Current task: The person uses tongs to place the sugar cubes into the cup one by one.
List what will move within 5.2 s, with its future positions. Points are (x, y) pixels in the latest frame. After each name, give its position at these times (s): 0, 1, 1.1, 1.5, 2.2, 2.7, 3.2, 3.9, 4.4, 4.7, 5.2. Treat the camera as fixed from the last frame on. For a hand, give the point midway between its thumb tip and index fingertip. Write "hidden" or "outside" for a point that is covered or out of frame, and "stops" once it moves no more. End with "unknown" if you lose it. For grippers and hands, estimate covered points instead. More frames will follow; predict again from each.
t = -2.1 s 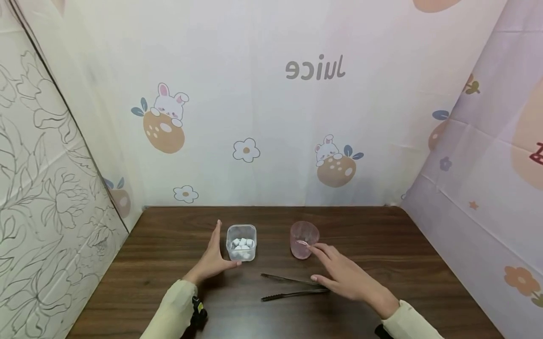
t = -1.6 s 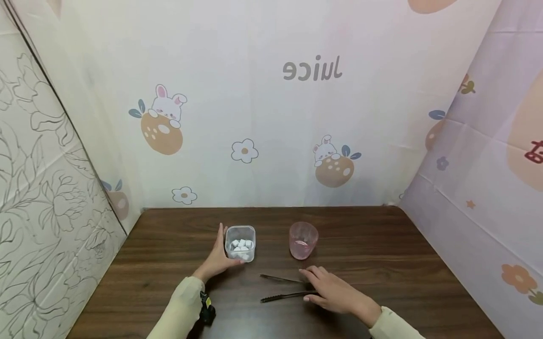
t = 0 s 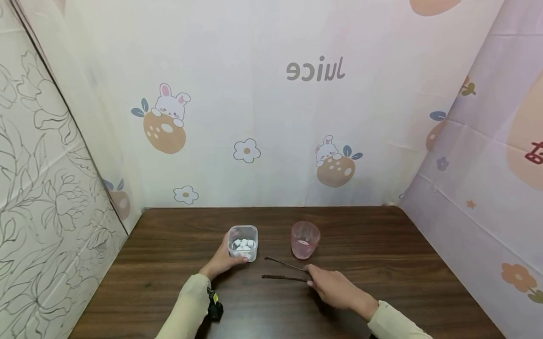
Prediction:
metal tongs: (297, 274) (278, 230) (276, 229) (266, 230) (260, 234) (257, 236) (260, 233) (267, 228) (291, 217) (307, 215) (324, 216)
white sugar cube: hidden hidden hidden hidden hidden hidden (241, 243) (244, 237) (265, 223) (279, 219) (296, 221)
right hand: (314, 277) (290, 232) (287, 231) (282, 232) (278, 233) (275, 235) (276, 233) (284, 229) (308, 220) (326, 219) (340, 219)

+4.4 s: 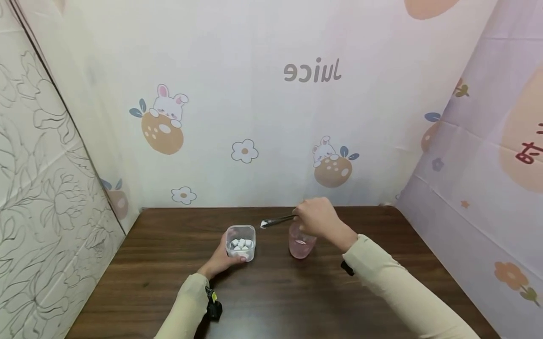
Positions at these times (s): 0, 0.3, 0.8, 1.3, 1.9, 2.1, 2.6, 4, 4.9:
metal tongs: (289, 218) (305, 215) (322, 217) (325, 224) (316, 230) (315, 231) (315, 233) (316, 218) (291, 216)
white sugar cube: (264, 224) (278, 220) (295, 221) (300, 230) (298, 238) (299, 240) (299, 247) stops
right hand: (306, 221) (324, 219) (337, 219) (342, 226) (331, 232) (330, 233) (329, 234) (334, 217) (304, 218)

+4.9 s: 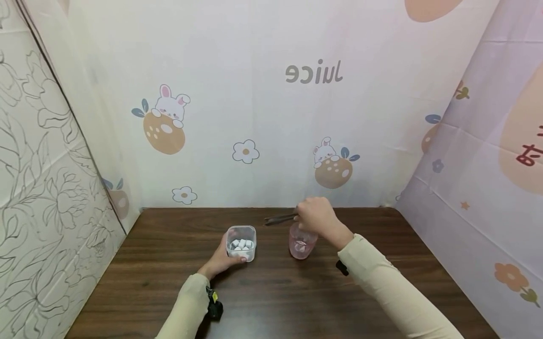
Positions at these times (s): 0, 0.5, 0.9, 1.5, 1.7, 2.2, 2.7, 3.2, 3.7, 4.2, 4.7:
metal tongs: (292, 217) (271, 223) (261, 229) (255, 234) (255, 234) (253, 235) (251, 235) (252, 234) (253, 228) (256, 229) (253, 232)
right hand: (305, 219) (284, 225) (277, 231) (273, 235) (273, 235) (268, 234) (268, 233) (270, 234) stops

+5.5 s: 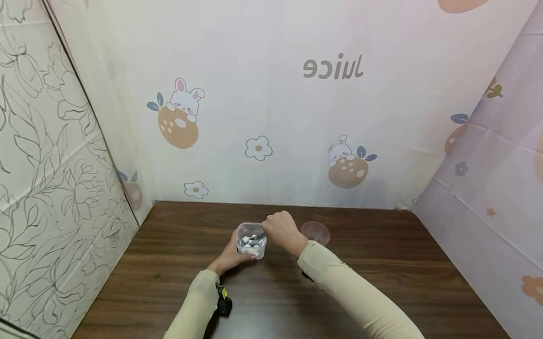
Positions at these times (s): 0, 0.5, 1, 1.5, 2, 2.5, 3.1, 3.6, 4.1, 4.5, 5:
metal tongs: (264, 235) (264, 232) (267, 228) (278, 223) (295, 219) (317, 219) (338, 224) (339, 232) (333, 236) (328, 236) (328, 236)
white sugar cube: hidden (251, 239) (250, 234) (258, 229) (271, 224) (291, 223) (311, 225) (315, 235) (313, 239) (309, 240) (308, 243)
right hand: (282, 232) (284, 229) (286, 228) (297, 231) (316, 224) (342, 224) (359, 232) (359, 239) (351, 242) (347, 242) (346, 242)

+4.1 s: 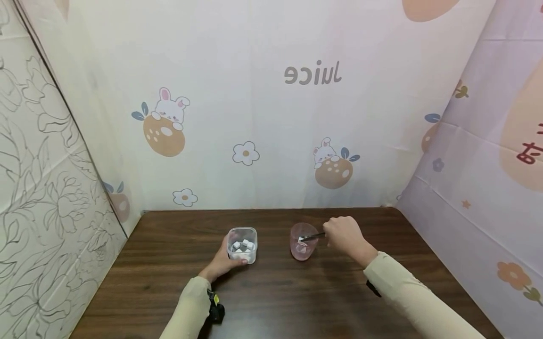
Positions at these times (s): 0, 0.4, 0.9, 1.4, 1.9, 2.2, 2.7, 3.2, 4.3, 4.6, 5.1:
metal tongs: (321, 235) (316, 236) (316, 235) (320, 232) (325, 231) (327, 231) (315, 239) (293, 239) (257, 233) (251, 237) (247, 240)
right hand: (338, 241) (334, 240) (333, 241) (338, 237) (344, 236) (347, 236) (340, 244) (314, 243) (273, 238) (267, 240) (262, 244)

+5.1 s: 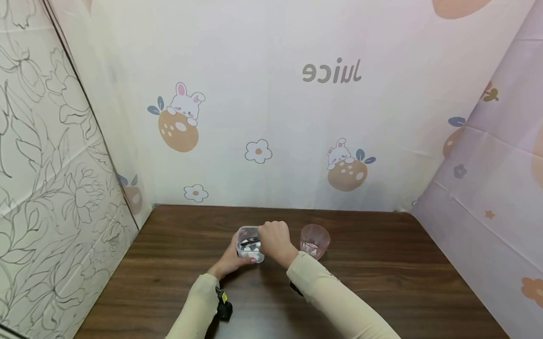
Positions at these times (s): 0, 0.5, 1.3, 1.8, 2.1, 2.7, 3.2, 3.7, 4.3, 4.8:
metal tongs: (258, 239) (258, 241) (265, 233) (278, 230) (288, 230) (310, 225) (331, 225) (342, 230) (337, 237) (331, 239)
white sugar cube: (243, 244) (244, 244) (247, 237) (257, 233) (264, 231) (284, 224) (304, 223) (315, 228) (315, 237) (312, 240)
right hand: (272, 244) (273, 244) (282, 239) (295, 240) (306, 237) (330, 233) (348, 232) (360, 238) (357, 244) (348, 245)

